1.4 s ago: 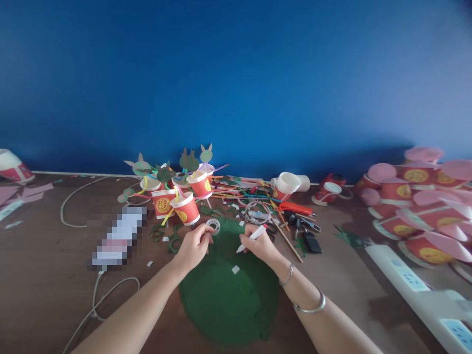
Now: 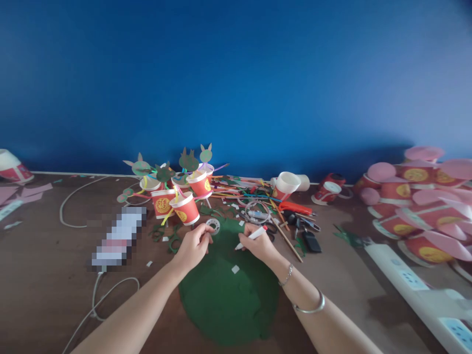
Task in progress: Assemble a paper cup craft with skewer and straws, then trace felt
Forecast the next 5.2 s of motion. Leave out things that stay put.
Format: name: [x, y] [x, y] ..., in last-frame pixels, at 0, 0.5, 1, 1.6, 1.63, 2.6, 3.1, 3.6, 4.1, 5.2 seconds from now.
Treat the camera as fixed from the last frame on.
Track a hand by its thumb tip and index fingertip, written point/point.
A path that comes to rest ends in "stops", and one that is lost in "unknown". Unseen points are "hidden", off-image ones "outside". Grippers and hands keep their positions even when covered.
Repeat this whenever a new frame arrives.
white marker with red end: [251, 237] [251, 237] [252, 237] [255, 235] [255, 235] [253, 233] [243, 240] stops
right hand: [240, 236]/[247, 241] [240, 235]/[247, 241] [240, 236]/[248, 241] [243, 230]/[251, 237] [244, 231]/[251, 237] [240, 227]/[246, 233] [231, 237]/[237, 243] [230, 238]/[237, 244] [229, 239]/[236, 246] [233, 238]/[239, 245]

